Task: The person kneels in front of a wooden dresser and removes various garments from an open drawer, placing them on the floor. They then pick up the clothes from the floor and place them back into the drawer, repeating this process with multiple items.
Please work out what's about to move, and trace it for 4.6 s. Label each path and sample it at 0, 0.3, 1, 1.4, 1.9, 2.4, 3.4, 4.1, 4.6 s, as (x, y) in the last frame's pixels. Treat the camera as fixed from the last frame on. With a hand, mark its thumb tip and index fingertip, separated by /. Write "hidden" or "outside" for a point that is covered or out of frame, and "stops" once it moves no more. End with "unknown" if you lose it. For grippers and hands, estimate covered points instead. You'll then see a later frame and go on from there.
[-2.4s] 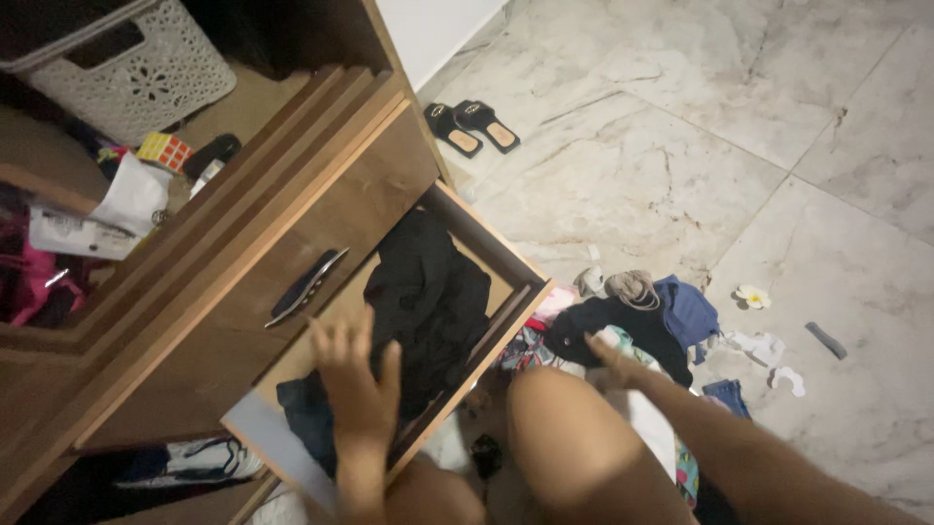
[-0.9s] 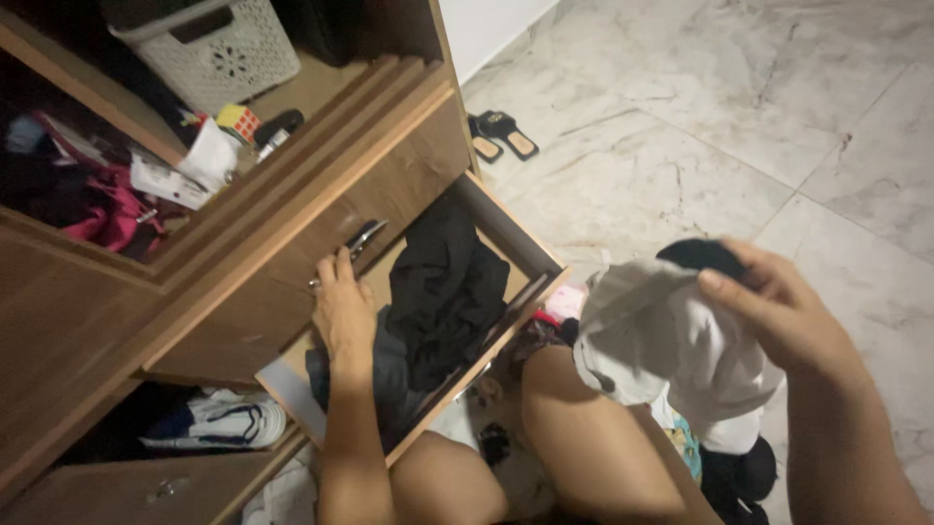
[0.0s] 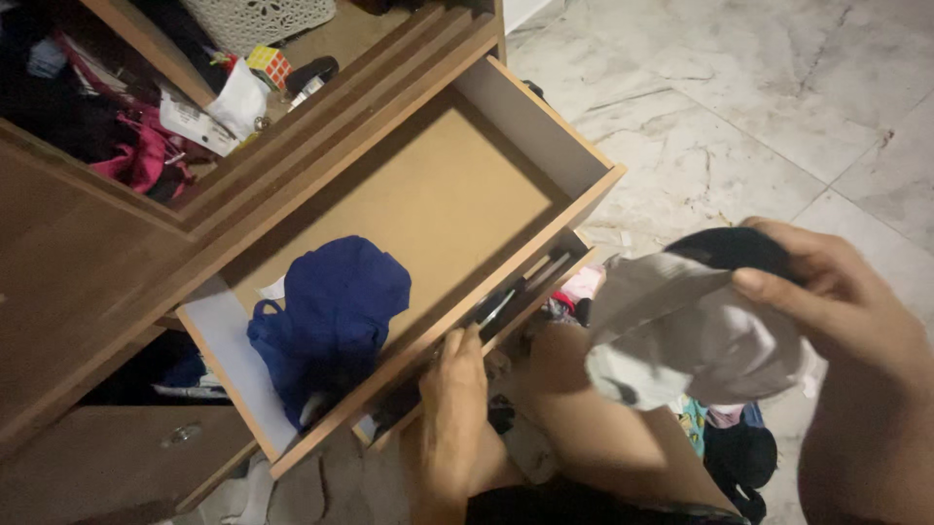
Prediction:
small black garment with white tag: (737, 251) (569, 315) (494, 164) (508, 206) stops
light grey underwear with long tags: (674, 328) (568, 401) (557, 465) (510, 435) (524, 380) (436, 153) (416, 158) stops
white garment: (766, 365) (674, 470) (610, 398) (621, 482) (621, 482) (621, 482) (579, 380) (522, 464) (319, 304)
left hand: (479, 348)/(473, 327) (598, 399)/(587, 361) (538, 445)/(533, 440) (479, 416)/(462, 385) (395, 360)/(404, 359) (462, 282)/(425, 252) (584, 446)/(508, 328) (512, 466)/(512, 456) (352, 423)/(346, 397)
right hand: (738, 281)/(717, 278) (611, 312)/(579, 326) (485, 110)/(483, 99) (607, 438)/(538, 361) (580, 322)/(555, 302) (452, 137)/(455, 128) (594, 347)/(575, 314) (524, 478)/(490, 430) (320, 270)/(339, 246)

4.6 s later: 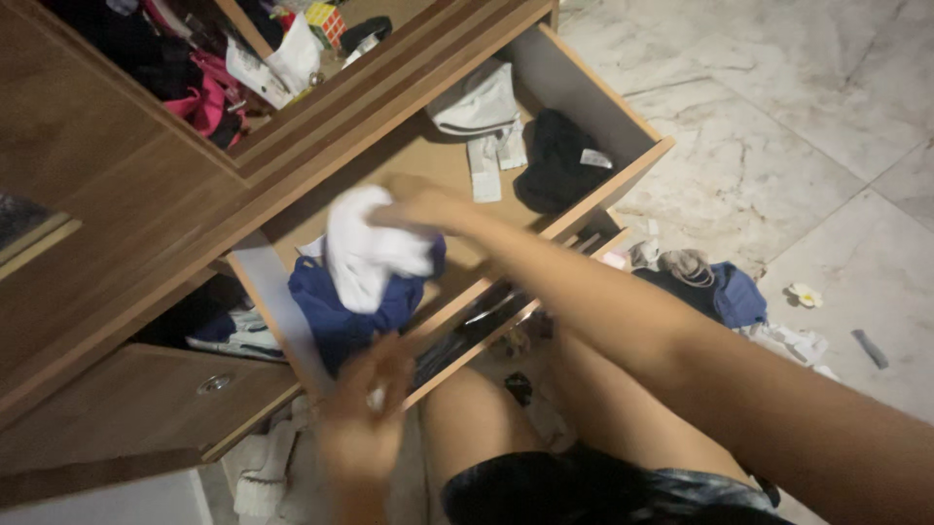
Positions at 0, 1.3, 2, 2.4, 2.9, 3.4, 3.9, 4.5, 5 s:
upper wooden drawer with metal handle: (452, 226) (453, 212) (405, 192) (404, 194) (413, 186) (409, 178) stops
white garment: (372, 248) (331, 225) stops
royal blue garment: (358, 302) (728, 281) (495, 255) (535, 214) (549, 199) stops
turquoise patterned underwear: (754, 362) (754, 362) (754, 362) (714, 331) (695, 317) (686, 311) (745, 290) (618, 241) (524, 309)
left hand: (402, 362)/(395, 339) (544, 309)/(518, 254) (442, 234)/(456, 196) (431, 225)/(445, 190) (445, 220)/(441, 195) (449, 228)/(441, 204) (518, 237)/(503, 193) (528, 257)/(516, 242) (508, 326)/(505, 300)
right hand: (368, 219)/(384, 199) (690, 263)/(682, 233) (504, 222)/(507, 223) (541, 221)/(552, 188) (607, 222)/(600, 213) (654, 354)/(686, 316) (713, 263)/(708, 270) (698, 243)/(662, 251) (528, 320)/(513, 296)

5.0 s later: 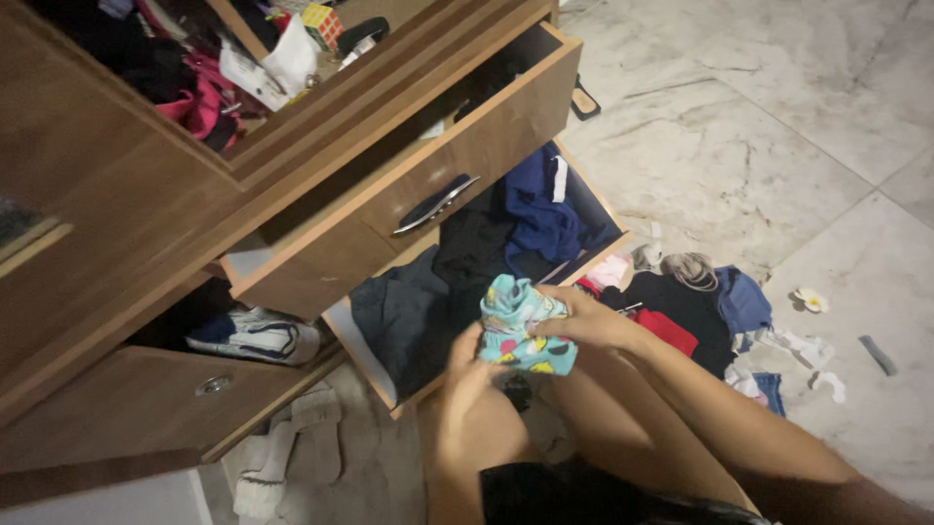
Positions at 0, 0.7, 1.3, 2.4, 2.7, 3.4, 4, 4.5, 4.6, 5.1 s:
upper wooden drawer with metal handle: (409, 178) (440, 230) (444, 231) (440, 217) stops
turquoise patterned underwear: (525, 327) (547, 392) (403, 191) (401, 169) stops
red garment with white straps: (664, 331) (664, 331) (664, 331) (664, 331) (668, 345) (726, 312) (788, 203) (559, 198) (487, 208) (327, 248)
plain black underwear: hidden hidden hidden hidden hidden hidden (827, 321) (757, 244) (706, 254) (520, 313)
left hand: (507, 337)/(505, 310) (428, 330)/(410, 326) (432, 328)/(412, 326) (669, 273)/(653, 208) (728, 272)/(727, 210) (711, 298)/(710, 221) (688, 309)/(642, 207) (427, 216)/(448, 189) (383, 215)/(392, 176) (218, 267)/(202, 245)
right hand: (529, 332)/(513, 306) (567, 393)/(525, 345) (405, 192)/(418, 163) (680, 324)/(688, 289) (656, 371)/(664, 319) (712, 322)/(724, 300) (851, 159)/(822, 183) (758, 97)/(716, 115) (670, 134)/(633, 122) (520, 275)/(507, 236)

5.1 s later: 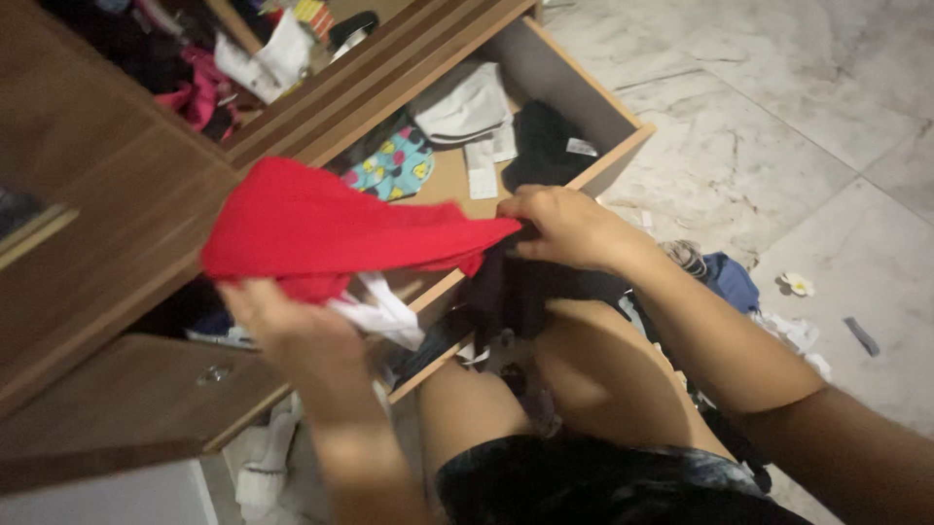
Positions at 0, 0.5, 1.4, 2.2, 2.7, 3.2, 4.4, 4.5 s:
red garment with white straps: (336, 233) (317, 242) (320, 253) (368, 285) (358, 291) stops
plain black underwear: (518, 292) (531, 364) (531, 364) (534, 325) (526, 318) (512, 319) (442, 359) (376, 202)
left hand: (236, 254)/(219, 236) (347, 261)/(249, 226) (305, 278)/(273, 210) (365, 302)/(355, 312) (488, 384)/(463, 308) (402, 335)/(403, 318) (384, 310)/(336, 313) (329, 260)/(262, 215)
right hand: (517, 256)/(504, 221) (406, 224)/(377, 241) (506, 320)/(503, 318) (547, 334)/(529, 322) (534, 289)/(536, 284) (533, 268)/(532, 256) (450, 285)/(424, 244) (425, 190)/(441, 129)

